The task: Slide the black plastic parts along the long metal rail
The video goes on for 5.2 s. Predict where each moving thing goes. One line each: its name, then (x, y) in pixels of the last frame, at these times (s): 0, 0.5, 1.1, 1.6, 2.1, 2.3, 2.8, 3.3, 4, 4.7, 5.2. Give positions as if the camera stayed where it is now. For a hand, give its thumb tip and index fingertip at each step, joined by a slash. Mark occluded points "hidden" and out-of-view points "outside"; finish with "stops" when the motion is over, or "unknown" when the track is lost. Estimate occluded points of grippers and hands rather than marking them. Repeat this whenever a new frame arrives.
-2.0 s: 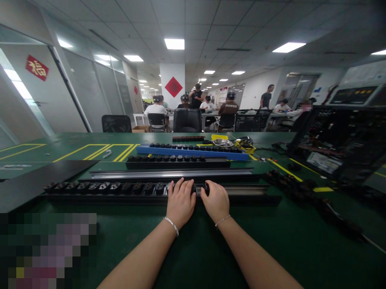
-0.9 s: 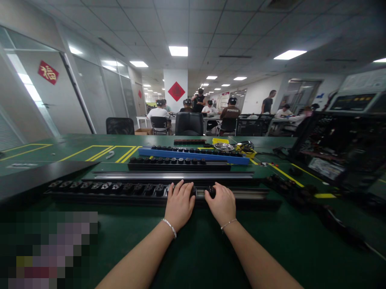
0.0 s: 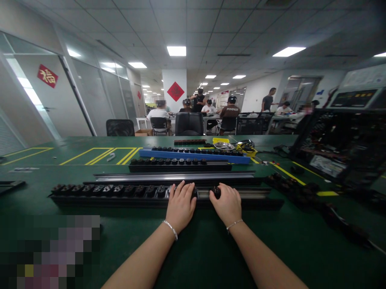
black plastic socket module: (217, 192) (218, 192) (222, 192) (225, 192) (227, 193) (229, 193) (232, 193) (233, 193) (237, 193) (240, 193) (242, 192)
right hand: (213, 191)/(215, 189) (213, 191)/(216, 188) (217, 191)/(220, 188) (220, 191)/(223, 188) (222, 191)/(225, 188) (223, 192)/(225, 189) (226, 191)/(229, 189) (227, 191)/(230, 189) (231, 191)/(234, 189) (235, 191)/(237, 189) (236, 191)/(238, 190)

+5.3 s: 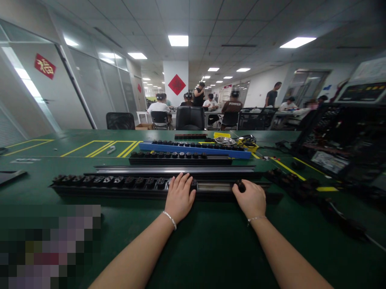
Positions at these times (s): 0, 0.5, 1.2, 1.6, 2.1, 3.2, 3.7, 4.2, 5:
black plastic socket module: (241, 186) (243, 188) (244, 188) (248, 187) (252, 187) (255, 188) (256, 188) (261, 187) (268, 188)
right hand: (237, 185)/(238, 184) (236, 185)/(240, 182) (237, 185)/(241, 183) (241, 185)/(244, 183) (245, 185)/(248, 183) (248, 185)/(251, 185) (249, 185)/(253, 184) (255, 185)/(258, 185) (262, 186)/(265, 184)

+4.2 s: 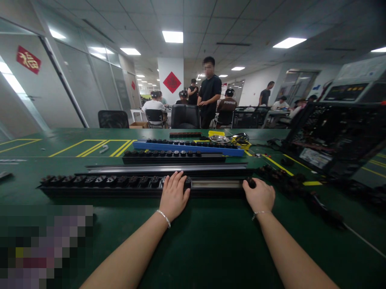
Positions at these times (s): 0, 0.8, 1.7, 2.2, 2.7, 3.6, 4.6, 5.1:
black plastic socket module: (252, 183) (259, 183) (271, 184) (287, 187) (293, 193) hidden hidden hidden
black plastic socket module: (188, 183) (188, 183) (188, 183) (188, 183) (188, 183) (188, 183) (198, 184) (206, 182)
left hand: (188, 188)/(186, 178) (187, 188)/(186, 178) (188, 189)/(186, 178) (188, 188)/(187, 177) (187, 188)/(187, 178) (189, 189)/(190, 177) (189, 190)/(191, 187) (189, 190)/(191, 188)
right hand: (246, 181)/(249, 181) (253, 181)/(256, 180) (264, 181)/(267, 181) (278, 184)/(283, 184) (283, 191)/(291, 191) (211, 186)/(209, 177) (197, 183)/(198, 177) (204, 183)/(205, 177)

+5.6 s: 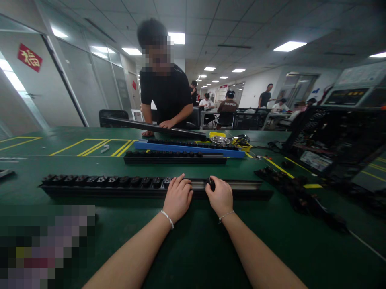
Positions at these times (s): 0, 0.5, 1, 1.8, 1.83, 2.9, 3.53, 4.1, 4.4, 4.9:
black plastic socket module: (212, 184) (213, 184) (215, 184) (215, 184) (215, 184) (218, 183) (230, 183) (235, 184) (240, 184) (245, 184)
right hand: (209, 184)/(210, 178) (211, 184)/(212, 178) (213, 184)/(214, 178) (213, 183)/(213, 178) (213, 183)/(213, 178) (218, 184)/(219, 178) (229, 184)/(230, 178) (231, 184)/(233, 181) (236, 184)/(238, 181) (240, 184)/(242, 181)

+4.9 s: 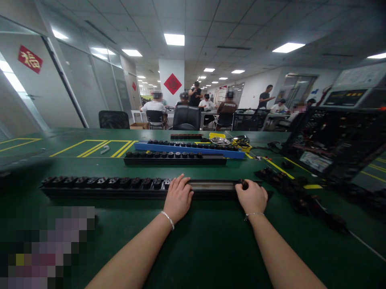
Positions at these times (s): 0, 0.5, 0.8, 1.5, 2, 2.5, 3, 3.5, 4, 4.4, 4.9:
black plastic socket module: (245, 185) (249, 185) (250, 185) (258, 185) (262, 185) (267, 185) (269, 184) (278, 187) (288, 192) hidden hidden
left hand: (191, 191)/(193, 191) (191, 191)/(192, 190) (191, 191)/(192, 191) (191, 191)/(192, 190) (192, 191)/(192, 190) (192, 191)/(193, 191) (192, 191)/(193, 191) (192, 191)/(193, 191) (192, 191)/(194, 189) (177, 182)/(180, 176) (172, 181)/(174, 179)
right hand: (241, 185)/(243, 182) (245, 185)/(247, 183) (246, 185)/(248, 183) (255, 185)/(258, 181) (258, 185)/(262, 181) (263, 185)/(267, 180) (267, 186)/(269, 181) (273, 186)/(276, 182) (282, 192)/(286, 190) (277, 194)/(282, 191) (244, 182)/(242, 174)

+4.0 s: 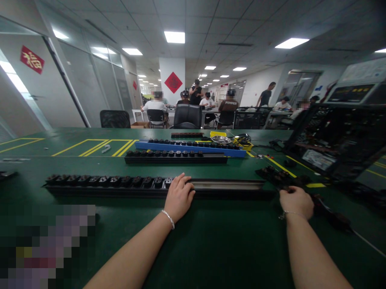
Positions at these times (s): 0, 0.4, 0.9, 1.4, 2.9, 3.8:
black plastic socket module: hidden (180, 182) (180, 182) (181, 183) (186, 182) (192, 183)
left hand: (193, 190)/(194, 188) (177, 181)/(180, 175) (172, 179)/(174, 178) stops
right hand: (284, 191)/(288, 188) (279, 193)/(284, 190) (244, 181)/(242, 173) (182, 185)/(185, 180) (185, 183)/(187, 178) (191, 183)/(192, 178)

